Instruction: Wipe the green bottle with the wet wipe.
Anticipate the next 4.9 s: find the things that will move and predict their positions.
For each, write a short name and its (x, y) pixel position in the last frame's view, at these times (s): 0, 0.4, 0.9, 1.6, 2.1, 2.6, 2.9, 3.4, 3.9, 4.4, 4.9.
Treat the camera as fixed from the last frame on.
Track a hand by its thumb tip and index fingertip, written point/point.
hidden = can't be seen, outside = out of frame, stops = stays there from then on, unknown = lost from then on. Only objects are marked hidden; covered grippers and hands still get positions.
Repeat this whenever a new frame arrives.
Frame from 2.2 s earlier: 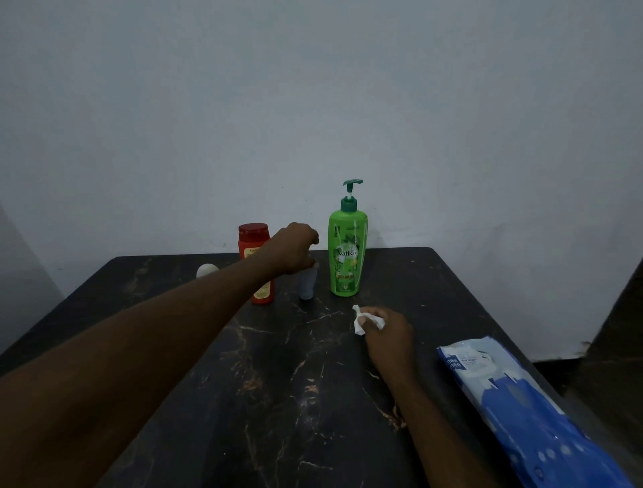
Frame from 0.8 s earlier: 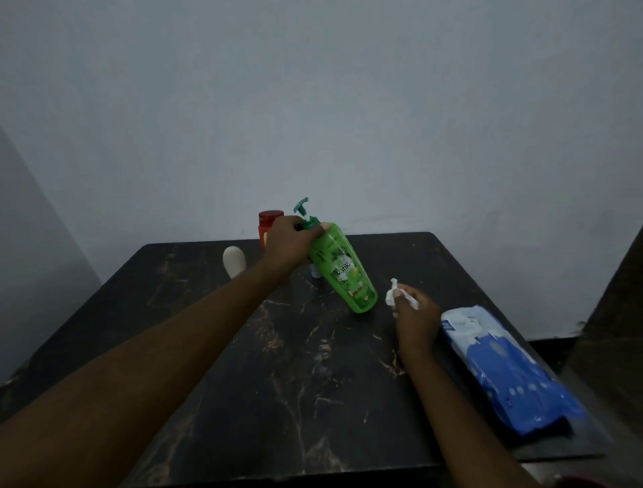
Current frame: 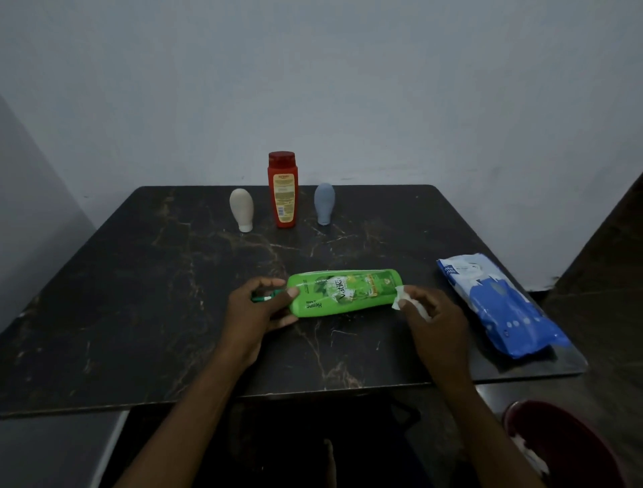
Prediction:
white wet wipe: (406, 300) (402, 301) (377, 303) (364, 311) (368, 308) (289, 319) (389, 300) (339, 315) (352, 312) (406, 296) (388, 304)
left hand: (294, 292)/(285, 287) (293, 303)/(288, 302) (289, 316)/(292, 297) (291, 316)/(291, 307) (290, 318)/(288, 313) (290, 319)/(292, 307) stops
right hand: (405, 300)/(405, 287) (398, 303)/(402, 288) (373, 298)/(370, 306) (363, 305)/(359, 304) (369, 301)/(361, 296) (296, 326)/(287, 323) (391, 298)/(386, 292) (344, 313)/(338, 310) (354, 300)/(347, 300) (408, 293)/(407, 284) (389, 304)/(383, 298)

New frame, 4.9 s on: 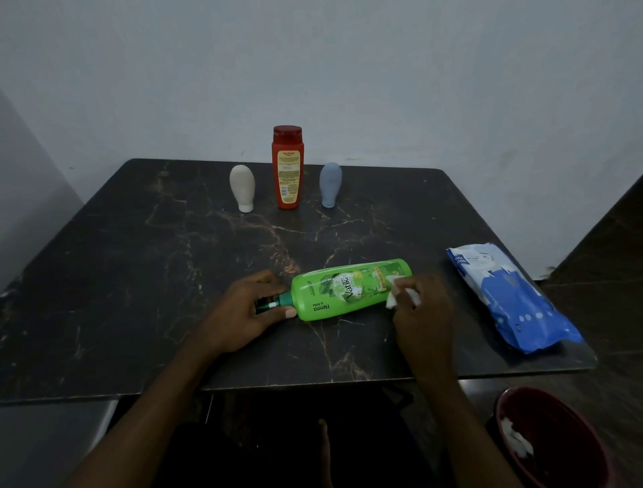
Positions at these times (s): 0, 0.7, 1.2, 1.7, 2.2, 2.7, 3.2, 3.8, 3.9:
white wet wipe: (399, 294) (412, 279) (377, 289) (314, 300) (304, 302) (302, 296) (294, 285) (408, 273) (392, 278)
left hand: (296, 308)/(298, 296) (299, 312)/(292, 300) (298, 312)/(290, 302) (297, 313)/(287, 303) (298, 313)/(286, 304) (297, 313)/(290, 302) (292, 312)/(293, 303) (297, 313)/(295, 297) (298, 313)/(295, 297)
right hand: (399, 294)/(394, 287) (414, 279)/(417, 266) (375, 288)/(375, 274) (318, 306)/(309, 286) (309, 306)/(298, 290) (302, 300)/(296, 282) (293, 314)/(297, 292) (413, 279)/(409, 277) (392, 284)/(389, 274)

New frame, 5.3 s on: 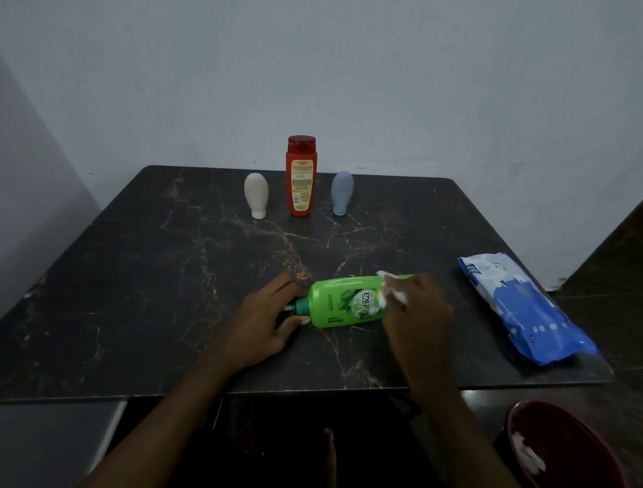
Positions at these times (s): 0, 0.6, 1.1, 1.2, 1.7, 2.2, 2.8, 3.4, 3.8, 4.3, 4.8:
green pump bottle: (360, 301) (360, 302) (362, 301) (362, 301) (354, 300) (369, 297) (358, 301) (360, 299) (359, 288) (355, 284) (357, 294)
white wet wipe: (389, 289) (405, 280) (422, 280) (412, 281) (360, 285) (314, 292) (372, 282) (394, 287) (369, 303) (318, 313) (413, 287)
right hand: (388, 291)/(388, 279) (407, 283)/(404, 280) (424, 287)/(424, 290) (417, 287)/(413, 285) (364, 288)/(358, 273) (316, 315)/(307, 284) (376, 296)/(367, 268) (397, 297)/(391, 274) (373, 308)/(369, 286) (320, 313)/(312, 300) (418, 292)/(411, 289)

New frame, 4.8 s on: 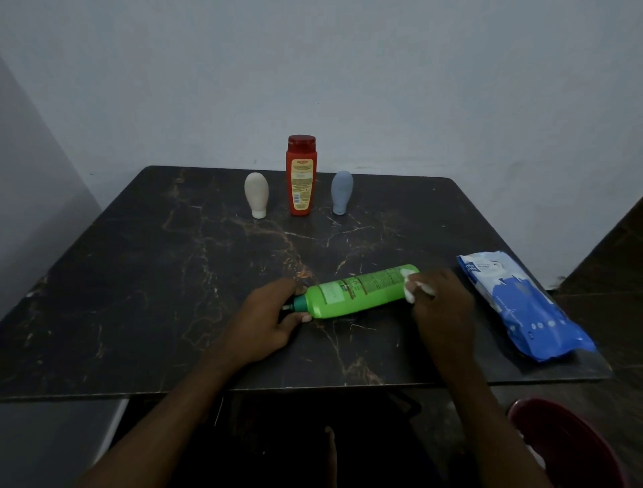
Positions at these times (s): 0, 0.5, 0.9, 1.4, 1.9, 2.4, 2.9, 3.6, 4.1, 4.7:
white wet wipe: (413, 285) (327, 315) (422, 287) (406, 291) (329, 305) (310, 295) (333, 299) (406, 279) (376, 278) (415, 270)
left hand: (308, 317)/(305, 298) (307, 318)/(303, 299) (309, 318)/(305, 299) (307, 319)/(304, 303) (305, 319)/(302, 303) (305, 321)/(303, 306) (303, 317)/(300, 303) (293, 315)/(301, 308) (294, 313)/(306, 304) (310, 311)/(310, 289)
right hand: (418, 289)/(410, 287) (333, 316)/(328, 315) (426, 287)/(423, 276) (409, 290)/(403, 285) (337, 310)/(327, 295) (314, 304)/(304, 281) (341, 303)/(333, 289) (411, 280)/(408, 271) (382, 275)/(375, 265) (419, 268)/(412, 257)

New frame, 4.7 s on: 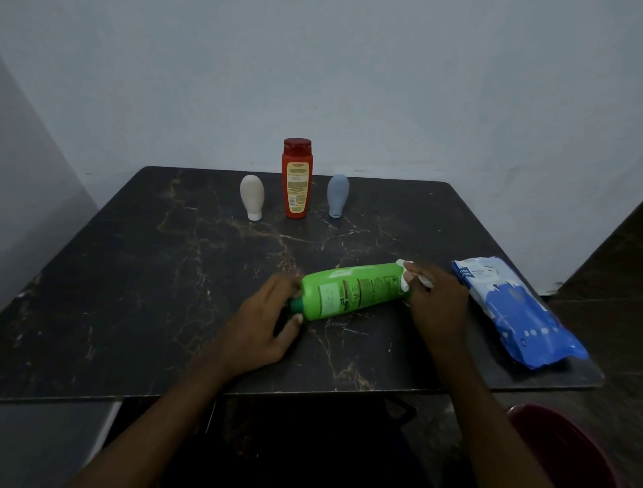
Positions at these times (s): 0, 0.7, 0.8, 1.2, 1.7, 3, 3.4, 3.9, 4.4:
green pump bottle: (352, 290) (349, 289) (349, 287) (350, 287) (352, 282) (356, 279) (345, 279) (319, 279) (285, 267)
white wet wipe: (409, 276) (368, 278) (338, 283) (390, 274) (305, 294) (310, 293) (385, 261) (370, 283) (330, 307)
left hand: (301, 315)/(302, 293) (299, 311)/(296, 291) (300, 313)/(297, 292) (303, 312)/(299, 292) (296, 313)/(298, 295) (297, 312)/(294, 294) (299, 306)/(291, 285) (267, 268)/(241, 246) (313, 231)/(245, 204)
right hand: (412, 274)/(406, 262) (372, 273)/(362, 263) (339, 281)/(327, 269) (395, 274)/(396, 266) (316, 304)/(304, 278) (316, 301)/(300, 280) (388, 258)/(380, 247) (374, 275)/(366, 266) (327, 305)/(323, 288)

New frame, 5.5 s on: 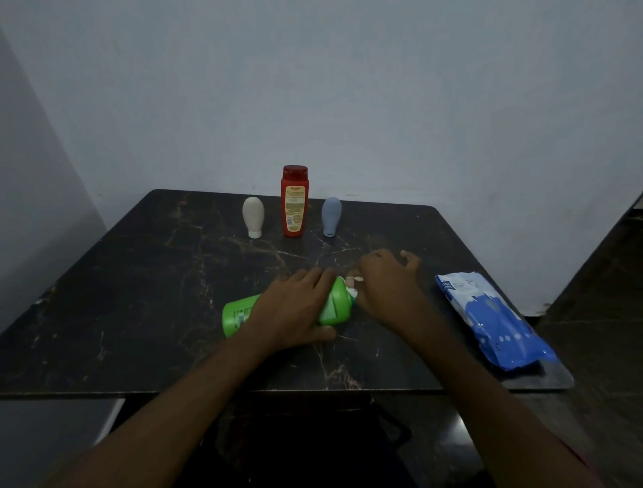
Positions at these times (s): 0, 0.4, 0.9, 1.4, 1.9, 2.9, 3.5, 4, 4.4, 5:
green pump bottle: (294, 308) (294, 308) (291, 305) (294, 293) (292, 278) (284, 283) (283, 281) (284, 278) (283, 279) (282, 266)
white wet wipe: (352, 287) (350, 289) (353, 295) (341, 280) (359, 284) (387, 256) (344, 278) (353, 271) (353, 261) (368, 252)
left hand: (336, 333)/(334, 270) (331, 336)/(330, 272) (328, 331)/(322, 266) (332, 315)/(324, 254) (326, 301)/(312, 243) (318, 301)/(293, 261) (313, 299)/(288, 260) (314, 296)/(289, 259) (314, 298)/(288, 259) (310, 282)/(279, 245)
right hand: (351, 284)/(354, 271) (348, 286)/(357, 281) (362, 295)/(352, 310) (344, 297)/(337, 266) (362, 275)/(359, 268) (377, 251)/(376, 243) (339, 271)/(343, 267) (343, 261)/(346, 263) (346, 254)/(347, 253) (362, 244)/(364, 241)

